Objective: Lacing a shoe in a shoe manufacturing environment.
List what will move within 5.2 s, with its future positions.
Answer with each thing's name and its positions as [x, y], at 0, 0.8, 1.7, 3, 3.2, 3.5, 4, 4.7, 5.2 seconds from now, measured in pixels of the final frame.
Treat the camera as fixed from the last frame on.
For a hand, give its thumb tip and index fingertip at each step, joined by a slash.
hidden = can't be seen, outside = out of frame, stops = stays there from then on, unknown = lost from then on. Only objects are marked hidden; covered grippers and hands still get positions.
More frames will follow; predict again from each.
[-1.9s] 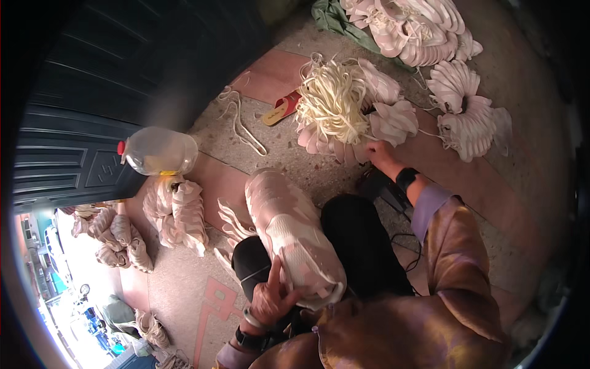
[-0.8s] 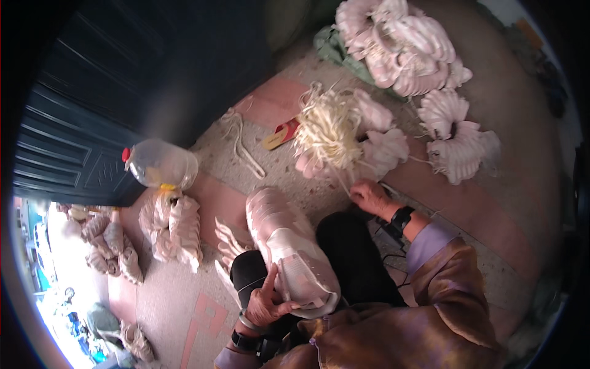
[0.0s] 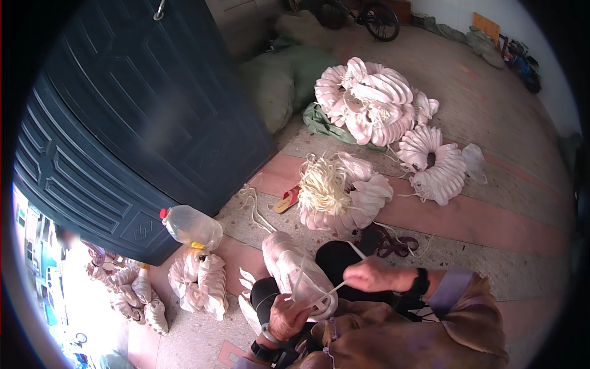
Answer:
cream flat shoelace: [330, 292] [311, 282] [308, 283] [304, 264] [304, 264] [303, 264] [301, 269] stops
left hand: [307, 311]/[308, 304] [296, 295]/[295, 294] [303, 288]/[301, 285] [299, 271]/[291, 270] [300, 272]/[291, 271] [299, 272]/[291, 272] [298, 275]/[290, 273] stops
right hand: [350, 281]/[353, 279] [330, 265]/[326, 256] [313, 286]/[303, 277] [312, 263]/[311, 262] [311, 263]/[311, 261] [310, 263]/[310, 262] [306, 265]/[305, 264] [306, 269]/[306, 270] [307, 266]/[303, 261]

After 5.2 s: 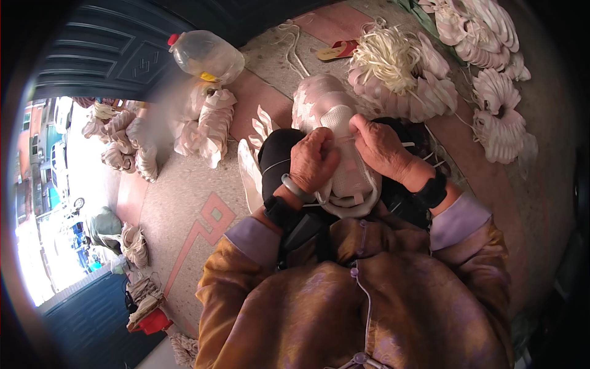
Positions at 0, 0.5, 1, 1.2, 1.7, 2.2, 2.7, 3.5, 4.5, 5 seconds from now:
cream flat shoelace: [341, 138] [379, 142] [424, 160] [430, 167] [430, 157] [425, 147] [401, 130] [380, 120] [334, 140] [334, 146]
pink and white shoe upper: [345, 162] [316, 124] [379, 129] [376, 130] [370, 131] [365, 132] [348, 155] [346, 133] [336, 160] [336, 160]
left hand: [336, 150]/[332, 137] [310, 141]/[309, 142] [342, 123]/[334, 117] [339, 120]/[331, 116] [337, 108]/[336, 101] [327, 111]/[327, 103] [325, 124]/[318, 127] [299, 122]/[300, 113] [161, 168]/[164, 179] [295, 161]/[298, 150]
right hand: [356, 137]/[354, 127] [318, 136]/[315, 129] [347, 170]/[362, 155] [344, 169]/[358, 154] [348, 153]/[354, 147] [347, 162]/[358, 149] [344, 174]/[355, 142] [332, 163]/[336, 137] [425, 161]/[429, 164] [427, 146]/[432, 146]

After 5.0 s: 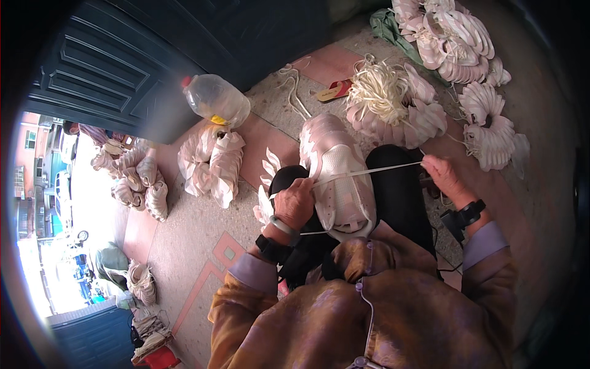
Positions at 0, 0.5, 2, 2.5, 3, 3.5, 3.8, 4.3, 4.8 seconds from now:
cream flat shoelace: [343, 175] [363, 165] [347, 172] [339, 173] [343, 170] [341, 171] [341, 171] [336, 177] [343, 173]
left hand: [310, 192]/[311, 182] [382, 72]/[387, 71] [71, 183]/[74, 183] [308, 198]/[306, 201] [349, 197]/[348, 194] [349, 199]/[349, 194] [347, 197]/[347, 193] [302, 180]/[307, 178] [328, 192]/[329, 189]
right hand: [423, 165]/[427, 165] [447, 147]/[452, 149] unknown

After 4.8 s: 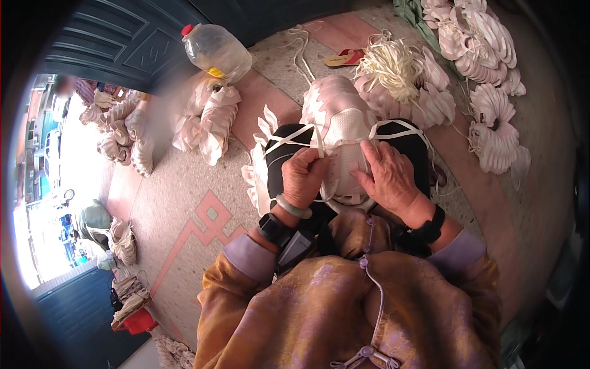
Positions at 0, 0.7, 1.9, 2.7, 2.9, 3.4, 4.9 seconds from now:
pink and white shoe upper: [348, 155] [348, 155] [349, 157] [347, 154] [346, 155] [341, 156] [345, 169]
left hand: [326, 161]/[328, 157] [331, 140]/[328, 135] [347, 150]/[337, 123] [338, 156]/[341, 130] [336, 163]/[335, 140] [331, 157]/[323, 140] [331, 151]/[316, 129]
right hand: [362, 172]/[366, 142] [367, 154]/[363, 134] [364, 154]/[366, 140] [341, 153]/[345, 149] [341, 156]/[345, 150] [337, 156]/[342, 152] [448, 219]/[450, 218]

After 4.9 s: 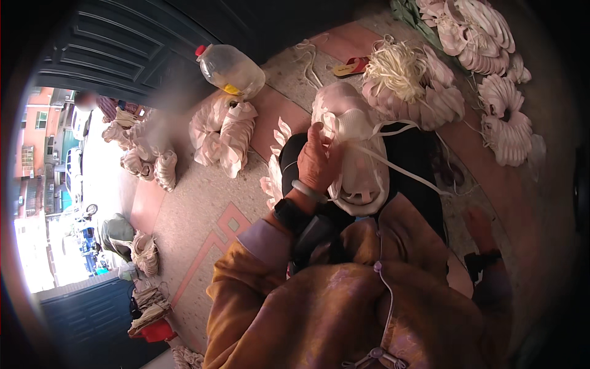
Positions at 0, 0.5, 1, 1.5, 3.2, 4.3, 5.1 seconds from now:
cream flat shoelace: [355, 146] [356, 137] [351, 139] [347, 138] [353, 147] [359, 139] [370, 132]
left hand: [343, 146]/[327, 125] [326, 132]/[323, 110] [325, 140]/[327, 123] [320, 132]/[327, 132] [338, 174]/[328, 150] [351, 142]/[338, 122] [360, 141]/[351, 118]
right hand: [469, 216]/[471, 216] [389, 170]/[390, 148] [387, 164]/[388, 161] [393, 168]/[392, 165] unknown

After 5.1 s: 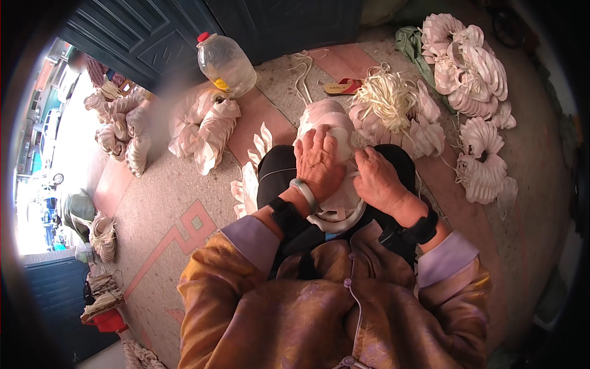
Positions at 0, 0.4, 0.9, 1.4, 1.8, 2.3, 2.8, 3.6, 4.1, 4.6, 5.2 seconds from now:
cream flat shoelace: [350, 159] [356, 156] [343, 167] [328, 169] [336, 167] [342, 169] [340, 172] [343, 175] [353, 177] [357, 213] [365, 169]
left hand: [339, 166]/[335, 142] [347, 174]/[349, 168] [308, 194]/[309, 195] [157, 259]/[158, 264] [114, 230]/[118, 228] [82, 217]/[91, 222] [109, 217]/[122, 213] [172, 206]/[175, 190] [217, 174]/[225, 163] [223, 164]/[231, 156] [352, 175]/[357, 182]
right hand: [359, 173]/[359, 159] [361, 171]/[353, 158] [364, 178]/[365, 166] [359, 181]/[359, 167] [357, 163]/[358, 163] [356, 158]/[352, 156] [351, 156]/[356, 166] [388, 214]/[384, 193] unknown

